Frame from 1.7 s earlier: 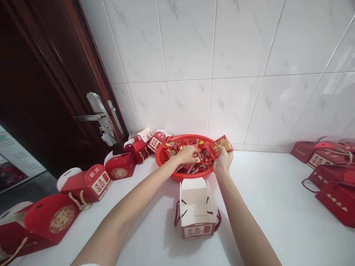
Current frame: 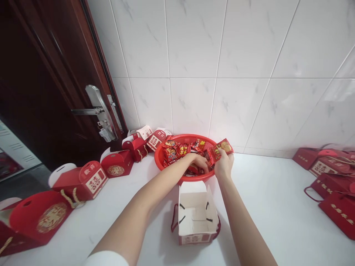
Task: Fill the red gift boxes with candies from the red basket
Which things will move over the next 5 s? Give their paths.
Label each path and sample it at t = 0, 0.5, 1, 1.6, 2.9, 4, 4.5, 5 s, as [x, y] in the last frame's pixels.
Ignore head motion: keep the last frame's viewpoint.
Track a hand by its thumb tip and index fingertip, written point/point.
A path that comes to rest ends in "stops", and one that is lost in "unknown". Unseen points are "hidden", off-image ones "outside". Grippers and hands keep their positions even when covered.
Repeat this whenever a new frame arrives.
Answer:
right hand: [219, 148]/[222, 148] [218, 148]/[221, 148] [212, 146]/[216, 145] [210, 146]/[211, 143] [208, 147]/[211, 142] [218, 144]/[221, 145] stops

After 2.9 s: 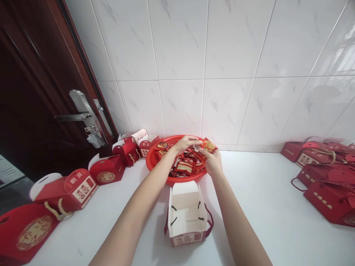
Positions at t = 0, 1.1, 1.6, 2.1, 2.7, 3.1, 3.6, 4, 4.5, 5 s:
red gift box with red cord handles: [187, 216] [187, 216] [187, 216] [187, 216] [187, 216] [187, 216] [188, 219] [185, 222] [179, 235] [179, 231]
bunch of candies with red and gold snack packet: [209, 146] [212, 146] [211, 146] [211, 146] [207, 161] [195, 183] [187, 186] [181, 206] [178, 233] [175, 236]
small red wrapped candy: hidden hidden hidden hidden [184, 192] [180, 226] hidden hidden hidden hidden
right hand: [198, 147]/[201, 142] [208, 143]/[211, 144] [208, 143]/[211, 145] [207, 143]/[209, 144] [201, 158]/[202, 149] [191, 192]/[188, 176] [186, 184]/[195, 182] [191, 207]/[182, 206] [181, 228]/[184, 218] [188, 221]/[182, 234]

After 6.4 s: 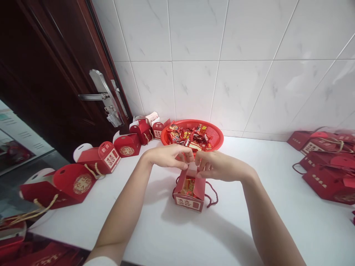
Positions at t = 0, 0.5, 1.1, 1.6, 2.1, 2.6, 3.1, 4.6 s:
red gift box with red cord handles: [190, 191] [190, 192] [190, 193] [189, 195] [192, 194] [207, 191] [216, 193] outside
left hand: [188, 169]/[190, 164] [186, 192]/[189, 177] [186, 183]/[180, 171] [186, 185]/[185, 182] [192, 187]/[188, 174] [205, 181]/[202, 170] [222, 156]/[217, 152] [216, 162]/[216, 148]
right hand: [199, 175]/[198, 170] [204, 171]/[204, 172] [205, 176]/[199, 178] [201, 182]/[196, 180] [205, 189]/[222, 195] [228, 177]/[229, 174] [229, 163]/[229, 156] outside

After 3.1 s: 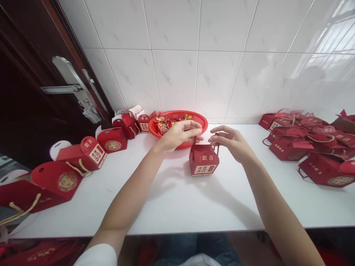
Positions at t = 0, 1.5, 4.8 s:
red gift box with red cord handles: [204, 160] [311, 164] hidden
red gift box with gold emblem and tan rope handles: [39, 188] [39, 188] [183, 160]
left hand: [206, 131]/[202, 130] [201, 133]/[201, 126] [173, 157]/[184, 160]
right hand: [212, 137]/[212, 133] [323, 143]/[321, 141] [140, 264]/[145, 255]

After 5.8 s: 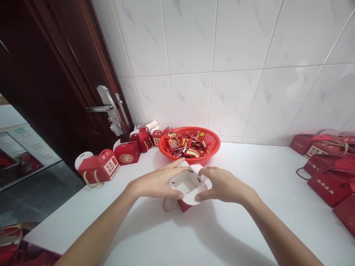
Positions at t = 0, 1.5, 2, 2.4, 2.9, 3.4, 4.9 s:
bunch of red and yellow candy packets: hidden hidden hidden hidden [194, 133] [209, 127] [210, 128]
left hand: [183, 197]/[191, 169] [185, 143]/[187, 142] [192, 145]/[187, 141] [195, 129]/[183, 134] [196, 124]/[187, 133] [191, 142]/[193, 138] [195, 147]/[196, 145]

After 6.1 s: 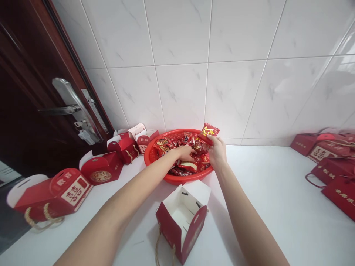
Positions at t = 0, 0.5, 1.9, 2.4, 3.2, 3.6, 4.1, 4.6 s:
left hand: [192, 161]/[195, 157] [187, 161]/[192, 158] [189, 156]/[190, 156] [205, 134]/[198, 131] [203, 135]/[201, 131] [201, 150]/[201, 152] [197, 170]/[198, 164] [199, 140]/[194, 141]
right hand: [207, 135]/[211, 137] [207, 135]/[210, 136] [206, 135]/[208, 136] [206, 135]/[208, 134] [204, 133]/[205, 132] [210, 131]/[212, 133] stops

